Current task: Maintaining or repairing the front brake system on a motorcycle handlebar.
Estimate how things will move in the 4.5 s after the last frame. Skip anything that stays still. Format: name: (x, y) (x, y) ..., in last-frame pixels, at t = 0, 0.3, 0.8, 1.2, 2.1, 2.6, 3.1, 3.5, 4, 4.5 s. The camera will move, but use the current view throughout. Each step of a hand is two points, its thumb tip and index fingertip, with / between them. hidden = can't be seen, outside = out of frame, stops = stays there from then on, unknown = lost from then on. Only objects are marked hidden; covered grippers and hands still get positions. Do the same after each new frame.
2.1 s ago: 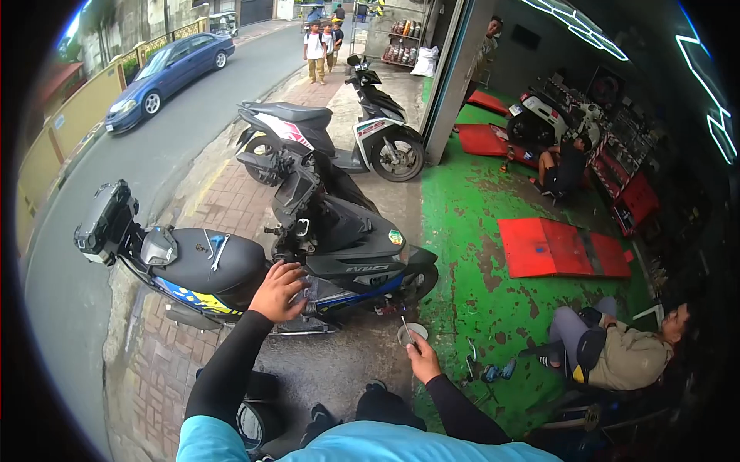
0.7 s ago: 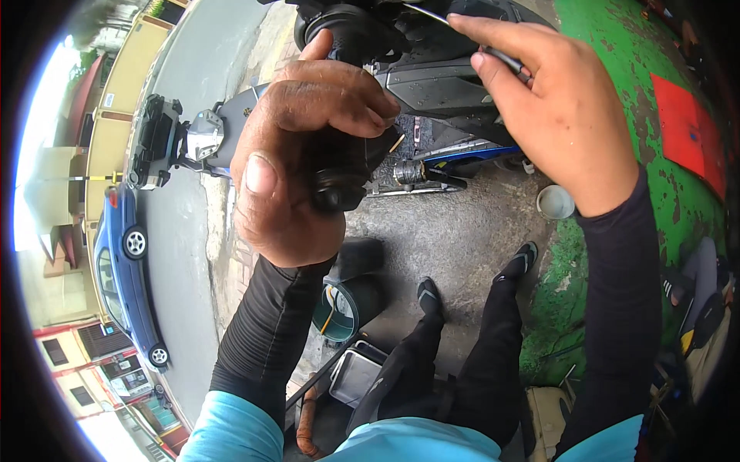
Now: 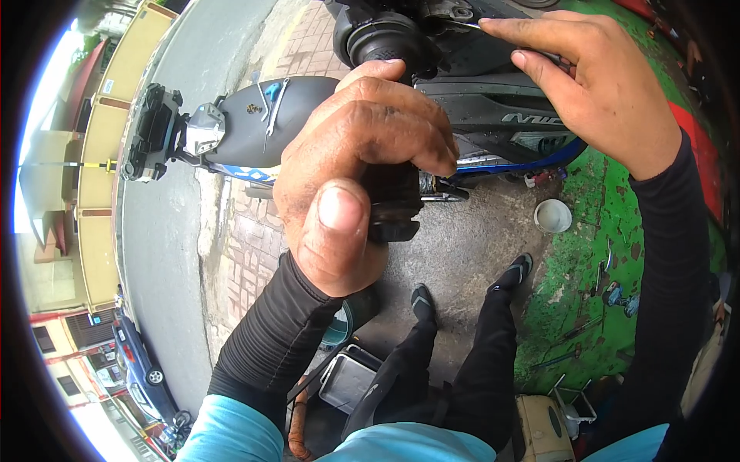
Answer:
screwdriver with red and black handle: (526, 47) (512, 47) (494, 37) (484, 26) (452, 36) (448, 36) (468, 45) (479, 70) (499, 93) (467, 69)
left hand: (343, 239)/(427, 165) (335, 237)/(420, 167) (316, 235)/(407, 181) (353, 246)/(418, 181) (375, 283)/(413, 196) (373, 250)/(385, 219) (359, 245)/(370, 220) (349, 240)/(367, 220) (343, 225)/(297, 105) (306, 188)/(292, 69)
right hand: (537, 65)/(516, 33) (517, 44)/(472, 12) (528, 58)/(494, 31) (507, 37)/(470, 15) (512, 77)/(470, 34) (485, 56)/(460, 27) (487, 57)/(471, 40) (486, 86)/(477, 79) (512, 123)/(508, 88) (483, 90)/(476, 55)

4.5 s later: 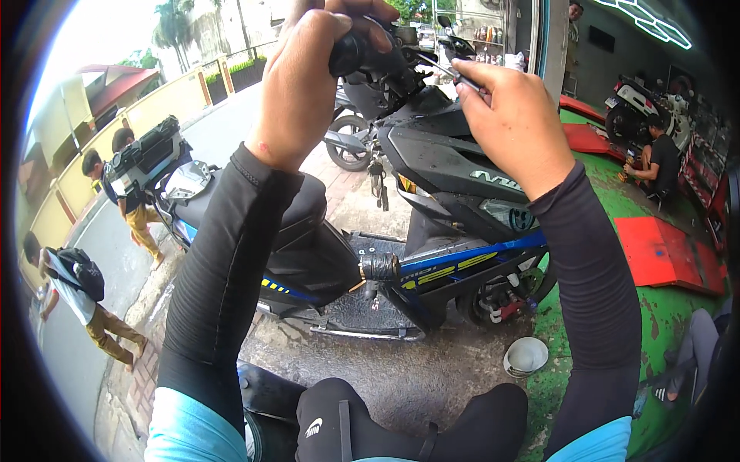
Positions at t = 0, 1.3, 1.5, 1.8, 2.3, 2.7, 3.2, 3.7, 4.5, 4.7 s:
screwdriver with red and black handle: (456, 76) (442, 69) (438, 68) (437, 68) (431, 63) (428, 67) (431, 73) (430, 73) stops
left hand: (334, 17)/outside (345, 33)/outside (343, 29)/outside (348, 34)/(392, 8) (377, 17)/(394, 56) (369, 23)/(385, 54) (361, 24)/(380, 56) (359, 25)/(381, 59) (382, 39)/(361, 47) (382, 40)/(359, 46)
right hand: (468, 89)/(462, 69) (457, 79)/(451, 75) (455, 77)/(450, 72) (449, 70)/(451, 76) (446, 72)/(435, 63) (441, 75)/(433, 72) (443, 80)/(437, 72) (431, 82)/(431, 87) (442, 82)/(434, 74) (439, 81)/(433, 73)

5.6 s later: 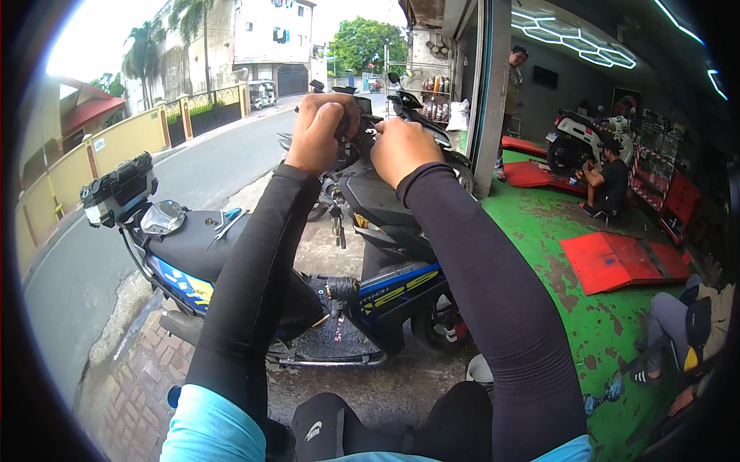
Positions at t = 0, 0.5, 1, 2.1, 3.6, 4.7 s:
left hand: (338, 107)/(347, 129) (335, 111)/(338, 128) (347, 115)/(342, 122) (338, 112)/(342, 127) (287, 110)/(310, 113) (314, 126)/(328, 143)
right hand: (385, 139)/(381, 135) (385, 146)/(382, 145) (386, 141)/(385, 140) (385, 144)/(383, 144) (370, 126)/(368, 116) (394, 146)/(391, 135)

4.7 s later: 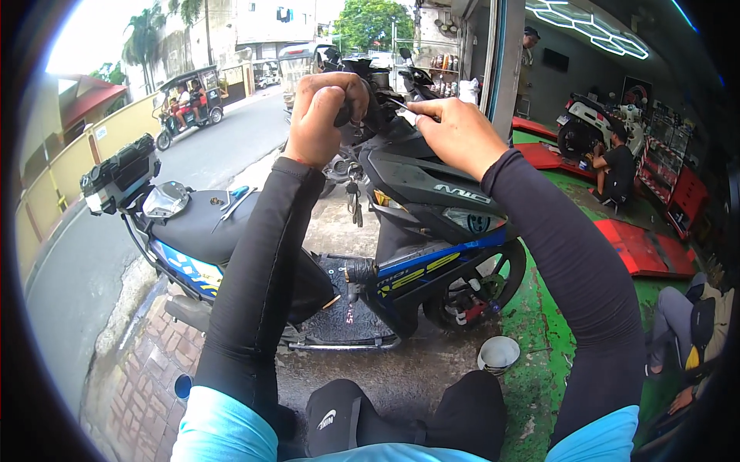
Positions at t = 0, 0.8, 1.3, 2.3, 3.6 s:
left hand: (339, 90)/(352, 111) (337, 91)/(343, 110) (359, 77)/(370, 101) (350, 81)/(373, 103) (357, 72)/(360, 67)
right hand: (422, 117)/(417, 106) (418, 117)/(409, 112) (435, 113)/(426, 106) (406, 85)/(401, 82) (421, 93)/(415, 92)

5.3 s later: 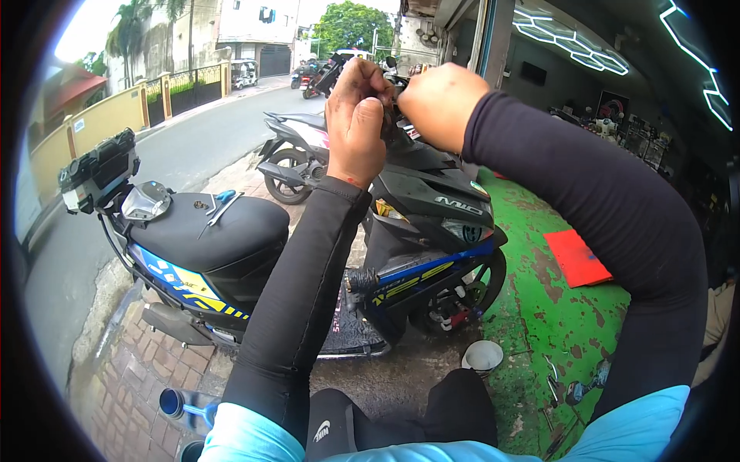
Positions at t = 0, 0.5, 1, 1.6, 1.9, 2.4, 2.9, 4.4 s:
screwdriver with red and black handle: hidden hidden hidden hidden (411, 104) (416, 114) (419, 121) hidden
left hand: (377, 94)/(379, 89) (377, 101)/(377, 88) (372, 98)/(374, 90) (381, 92)/(377, 86) (376, 98)/(375, 89) (365, 105)/(367, 92) (367, 104)/(367, 92) (364, 98)/(362, 93)
right hand: (425, 116)/(425, 111) (431, 102)/(433, 98) (419, 109)/(421, 103) (419, 101)/(417, 92) (423, 106)/(425, 100) (449, 124)/(430, 117) (441, 136)/(431, 128) (415, 121)/(412, 105)

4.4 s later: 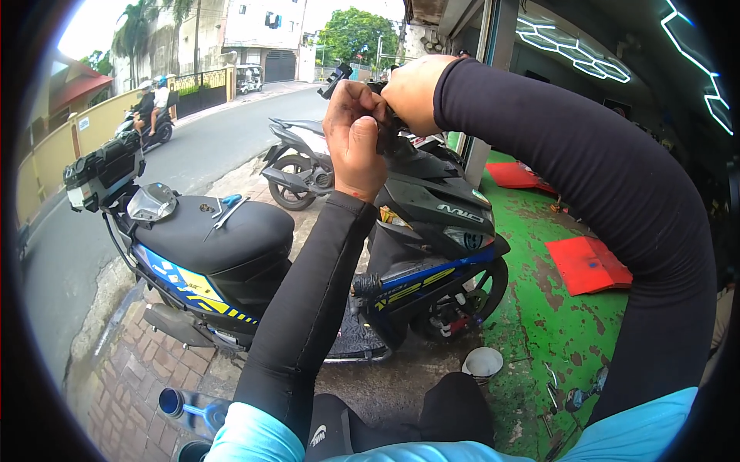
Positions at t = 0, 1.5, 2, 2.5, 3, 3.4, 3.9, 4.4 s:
screwdriver with red and black handle: hidden hidden hidden hidden (406, 114) (428, 115) (419, 126) (418, 127)
left hand: (372, 110)/(370, 104) (379, 107)/(391, 120) stops
right hand: (419, 131)/(416, 116) (428, 117)/(427, 111) (426, 134)/(422, 118) (415, 111)/(428, 104) (416, 108)/(412, 104) (454, 120)/(438, 112) (442, 140)/(432, 133) (443, 139)/(435, 132)

